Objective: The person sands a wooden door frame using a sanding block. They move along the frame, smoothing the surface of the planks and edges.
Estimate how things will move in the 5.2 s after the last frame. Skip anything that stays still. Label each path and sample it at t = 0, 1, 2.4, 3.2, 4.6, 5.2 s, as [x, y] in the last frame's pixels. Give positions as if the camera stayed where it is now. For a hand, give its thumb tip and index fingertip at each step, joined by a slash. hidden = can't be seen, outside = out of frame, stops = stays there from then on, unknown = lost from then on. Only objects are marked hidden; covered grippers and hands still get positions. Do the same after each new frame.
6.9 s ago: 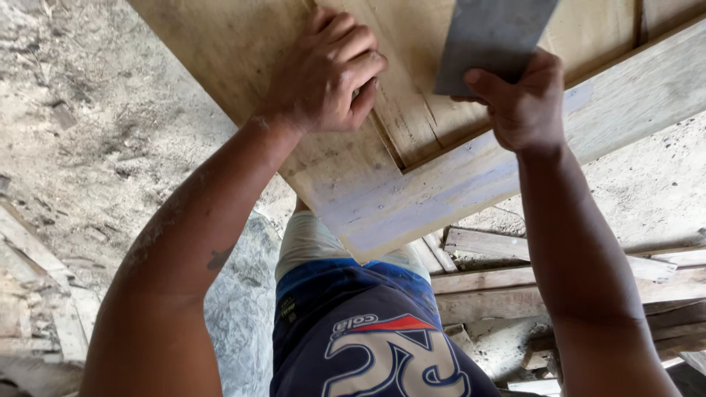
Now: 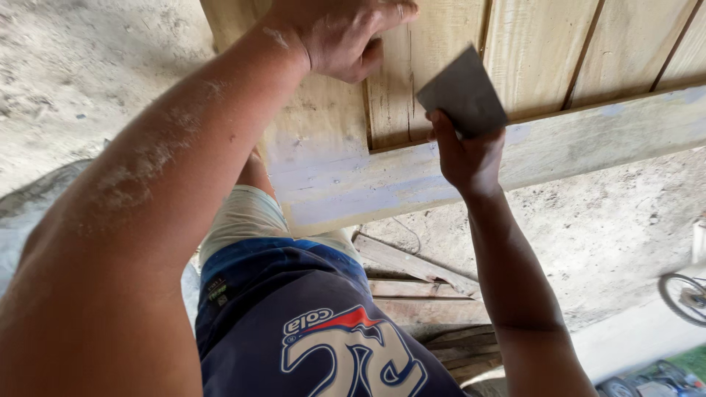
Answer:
gray metal scraper plate: [463, 94] [368, 61] [382, 76] [374, 91] [454, 16] [483, 29]
right hand: [438, 111]/[438, 107] [385, 81]/[412, 53] [381, 106]/[405, 77] [386, 114]/[400, 90] [447, 43]/[455, 31] [461, 54]/[464, 43]

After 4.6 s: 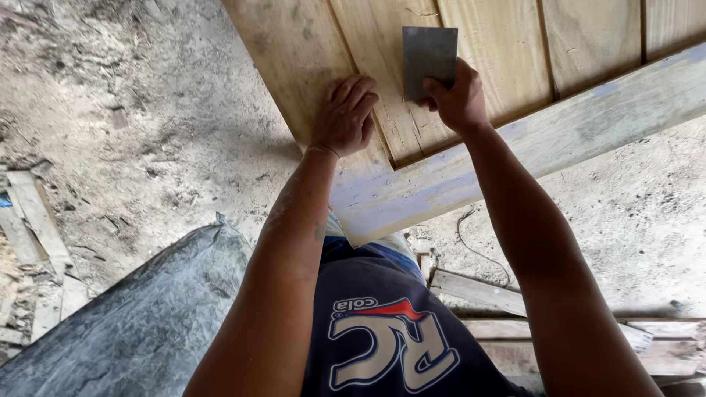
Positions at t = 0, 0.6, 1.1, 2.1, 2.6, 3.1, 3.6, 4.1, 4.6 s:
gray metal scraper plate: [428, 62] [451, 63] [399, 85] [441, 71] [430, 63] [410, 75] [426, 64] [541, 46] [520, 263]
left hand: [369, 114]/[374, 98] [369, 117]/[370, 105] [372, 107]/[373, 92] [368, 112]/[368, 102] [372, 109]/[369, 99] [371, 108]/[371, 99] [372, 112]/[372, 101] [375, 109]/[377, 88] [406, 108]/[405, 97]
right hand: [428, 79]/[433, 70] [440, 83]/[442, 75] [417, 88]/[419, 85] [443, 95]/[437, 86] [430, 80]/[436, 73] [424, 85]/[422, 78] [428, 80]/[433, 70] [530, 79]/[529, 59] [519, 272]/[517, 268]

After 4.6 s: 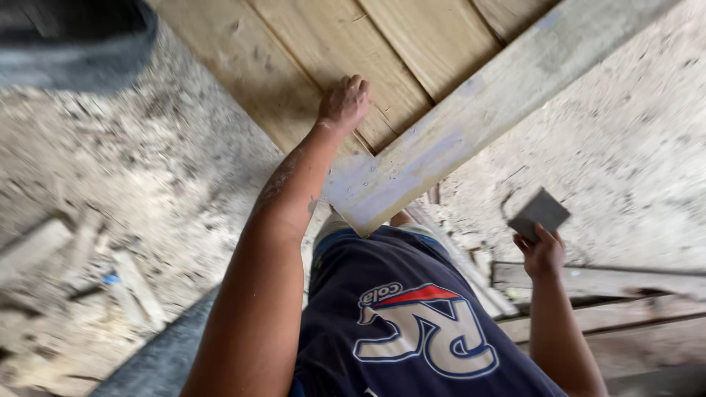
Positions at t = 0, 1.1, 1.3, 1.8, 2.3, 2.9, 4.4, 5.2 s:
gray metal scraper plate: [538, 215] [503, 268] [491, 272] [488, 255] [487, 251] [532, 221] [385, 96] [385, 95]
left hand: [367, 101]/[363, 93] [370, 104]/[361, 93] [372, 107]/[366, 105] [367, 99]/[362, 97] [365, 126]/[368, 89] [359, 114]/[362, 81] [333, 87]/[354, 76] [338, 89]/[358, 77]
right hand: [539, 224]/[537, 221] [502, 271]/[500, 270] [487, 274]/[484, 273] [485, 256]/[480, 256] [485, 248]/[482, 249] [510, 222]/[520, 220] [384, 99]/[387, 81] [387, 99]/[386, 80]

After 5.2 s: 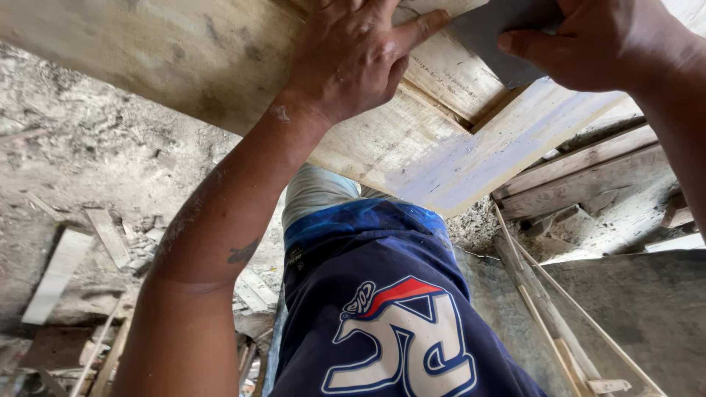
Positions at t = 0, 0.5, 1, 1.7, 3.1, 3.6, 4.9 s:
gray metal scraper plate: [502, 35] [496, 40] [499, 48] [549, 48] [548, 34] [507, 22] [593, 50]
left hand: [399, 43]/[444, 11] [399, 46]/[448, 9] [397, 48]/[432, 10] [444, 37]/[432, 41] [342, 58]/[333, 75] [382, 36]/[396, 22] [446, 130]/[432, 139]
right hand: [505, 43]/[507, 2] [502, 46]/[505, 13] [495, 43]/[495, 20] [549, 54]/[550, 24] [556, 19]/[552, 49] [529, 6]/[532, 20] [626, 54]/[616, 38]

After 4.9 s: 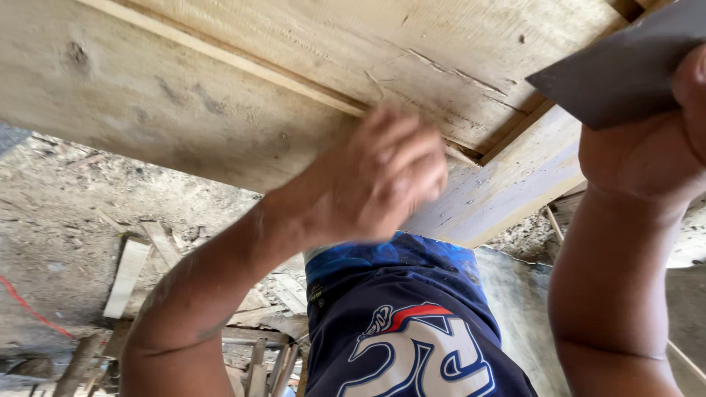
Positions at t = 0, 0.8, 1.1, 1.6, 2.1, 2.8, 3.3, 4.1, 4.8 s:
gray metal scraper plate: [629, 68] [671, 113] [677, 121] [690, 139] [605, 108] [591, 101] [576, 145] [566, 82] [450, 168]
left hand: [435, 176]/[423, 184] [435, 195]/[426, 192] [373, 108]/[440, 61] [498, 191]/[496, 141] [457, 122]/[468, 103] [471, 75]/[521, 64] [465, 83]/[511, 78] [467, 72]/[476, 71] [463, 112]/[459, 107]
right hand: [678, 73]/[662, 52] outside/[652, 126] outside/[660, 129] [696, 151]/[689, 129] [565, 128]/[589, 113] [551, 106]/[571, 90] [535, 118]/[550, 109] [542, 80]/[547, 65] [465, 159]/[470, 114]

